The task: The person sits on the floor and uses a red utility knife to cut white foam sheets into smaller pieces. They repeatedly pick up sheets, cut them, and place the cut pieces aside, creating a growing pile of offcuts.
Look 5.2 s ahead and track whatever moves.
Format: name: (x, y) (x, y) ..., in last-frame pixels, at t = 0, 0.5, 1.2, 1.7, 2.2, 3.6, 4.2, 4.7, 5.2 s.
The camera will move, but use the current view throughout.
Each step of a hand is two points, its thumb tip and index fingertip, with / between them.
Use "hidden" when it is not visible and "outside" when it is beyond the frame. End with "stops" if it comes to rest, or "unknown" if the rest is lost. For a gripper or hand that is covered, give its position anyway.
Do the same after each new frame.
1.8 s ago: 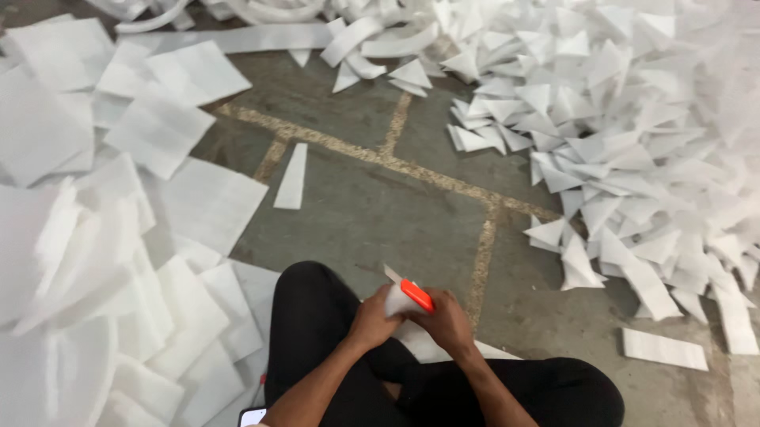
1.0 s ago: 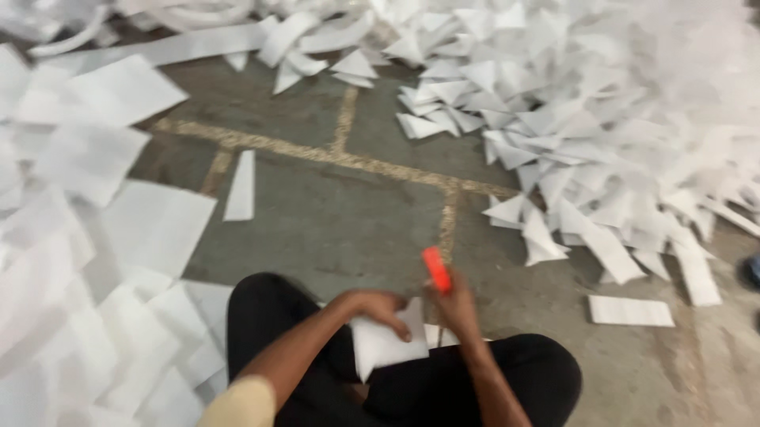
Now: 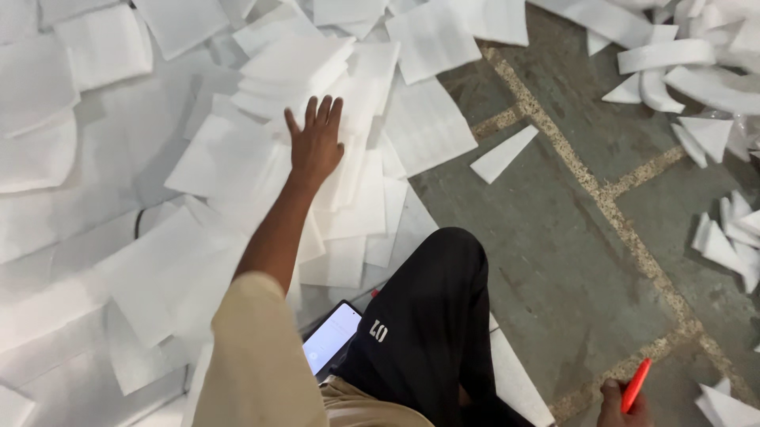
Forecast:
red utility knife: (635, 384) (619, 378) (595, 358) (568, 260) (567, 240) (580, 247) (536, 334) (558, 293) (572, 260)
white foam square: hidden (444, 220) (549, 277) (548, 280) (546, 283) (555, 278) (556, 281) stops
white foam square: hidden (420, 172) (449, 180) stops
left hand: (340, 146)/(335, 104) (446, 217)/(455, 203) (522, 272)/(550, 258) (525, 279)/(544, 253) (526, 279)/(542, 257) (527, 296)/(546, 256) (527, 301)/(547, 257) (528, 303)/(543, 262) (523, 300)/(542, 262)
right hand: (610, 376)/(611, 382) (598, 383)/(612, 380) (581, 375)/(611, 358) (554, 287)/(572, 260) (560, 258)/(572, 236) (570, 268)/(583, 249) (528, 359)/(542, 338) (547, 315)/(566, 295) (560, 280)/(574, 262)

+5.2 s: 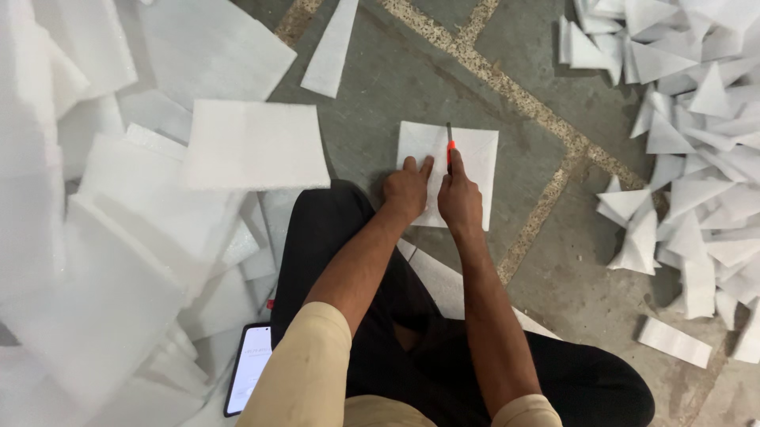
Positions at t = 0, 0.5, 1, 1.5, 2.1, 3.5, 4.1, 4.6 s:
red utility knife: (451, 149) (444, 256) (450, 226) (455, 162) (467, 263) (497, 232) (495, 266) (519, 267)
white foam square: (446, 174) (444, 177) (444, 182) (448, 185) (449, 194) (465, 219) (470, 276) (447, 267)
left hand: (420, 207)/(425, 157) (425, 210)/(427, 158) (426, 207)/(432, 165) (425, 193)/(434, 163) (420, 205)/(436, 177) (450, 200)/(446, 183) (458, 299)/(466, 256) (449, 276)/(445, 227)
right hand: (447, 178)/(454, 150) (443, 286)/(448, 254) (448, 256)/(458, 228) (448, 188)/(459, 160) (462, 291)/(474, 274) (465, 244)/(479, 244) (471, 297)/(480, 261) (495, 281)/(504, 292)

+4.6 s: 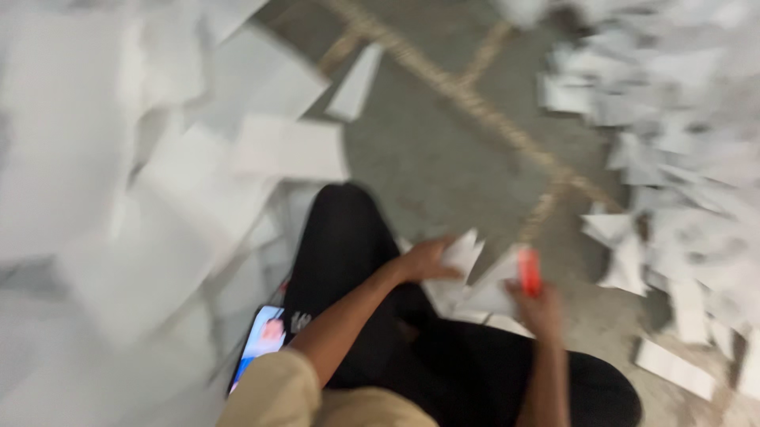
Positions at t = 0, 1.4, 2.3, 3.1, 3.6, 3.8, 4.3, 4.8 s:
red utility knife: (528, 272) (535, 259) (476, 175) (470, 187) (474, 254) (476, 208) (477, 139) (466, 272)
white foam square: (291, 148) (352, 133) (469, 180) stops
left hand: (462, 277)/(460, 236) (339, 170)/(352, 144) (441, 209)/(453, 161) (444, 206)/(455, 158) (452, 194)/(447, 192) (447, 211)/(455, 166) stops
right hand: (506, 284)/(515, 297) (517, 274)/(530, 263) (471, 205)/(481, 176) (470, 207)/(474, 180) (474, 281)/(481, 252) (474, 232)/(484, 206) (474, 156)/(479, 132) (469, 298)/(473, 269)

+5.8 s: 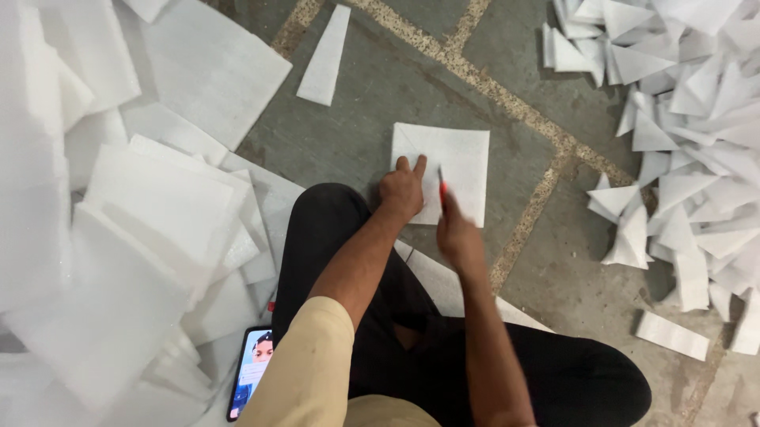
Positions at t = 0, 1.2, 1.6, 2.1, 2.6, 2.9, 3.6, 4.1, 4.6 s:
red utility knife: (443, 192) (445, 151) (441, 266) (496, 206) (483, 212) (475, 228) (496, 238) (493, 256) (560, 267)
white foam square: (439, 174) (439, 173) (439, 170) (447, 197) (444, 200) (442, 211) (444, 232) (455, 288) hidden
left hand: (415, 193)/(420, 154) (419, 196)/(425, 157) (421, 198)/(424, 156) (416, 189)/(394, 155) (443, 195)/(442, 183) (435, 193)/(431, 177) (448, 227)/(437, 197) (469, 283)/(469, 233) (709, 217)/(759, 154)
right hand: (444, 213)/(444, 188) (442, 176)/(449, 150) (443, 295)/(449, 266) (478, 218)/(478, 224) (461, 215)/(458, 207) (448, 239)/(453, 233) (475, 253)/(490, 241) (491, 265)/(501, 253) (561, 261)/(547, 255)

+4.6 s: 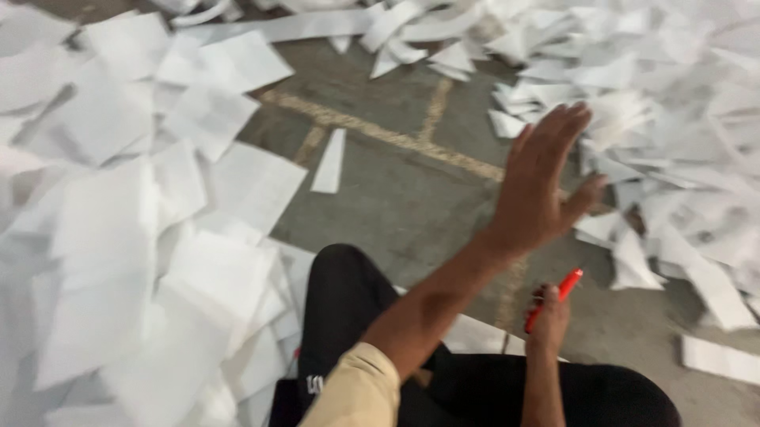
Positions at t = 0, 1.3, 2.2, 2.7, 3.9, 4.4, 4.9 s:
red utility knife: (558, 294) (489, 278) (420, 204) (425, 216) (430, 205) (435, 221) (449, 303)
white foam square: (217, 273) (355, 190) (422, 232) (424, 231) (429, 229) (431, 230) (435, 227)
left hand: (589, 196)/(574, 143) (377, 237)/(387, 215) (416, 267)/(409, 215) (420, 267)/(412, 215) (422, 260)/(413, 216) (422, 262)/(414, 219) (429, 259)/(414, 228)
right hand: (555, 287)/(545, 287) (480, 296)/(483, 281) (425, 230)/(423, 204) (431, 234)/(428, 214) (432, 226)/(434, 203) (438, 238)/(437, 218) (454, 329)/(455, 300)

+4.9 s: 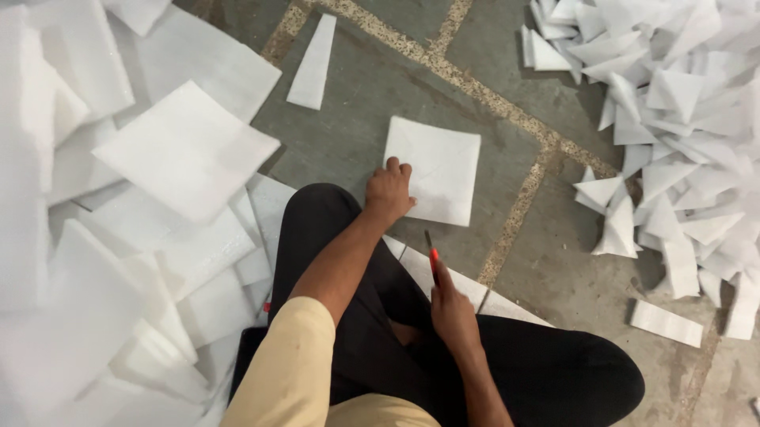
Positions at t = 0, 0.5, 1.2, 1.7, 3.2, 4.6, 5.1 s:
red utility knife: (435, 261) (433, 154) (432, 272) (438, 186) (493, 215) (447, 258) (465, 265)
white foam square: (431, 171) (427, 175) (430, 169) (431, 176) (441, 208) (424, 258) (427, 302)
left hand: (415, 203)/(403, 164) (415, 204)/(411, 156) (410, 189)/(408, 169) (421, 200)/(419, 155) (425, 197)/(408, 166) (420, 274)/(418, 232) (448, 299)/(448, 264)
right hand: (437, 289)/(442, 257) (432, 180)/(438, 154) (434, 300)/(439, 268) (437, 211)/(444, 183) (474, 224)/(469, 230) (431, 279)/(448, 260) (462, 276)/(470, 255)

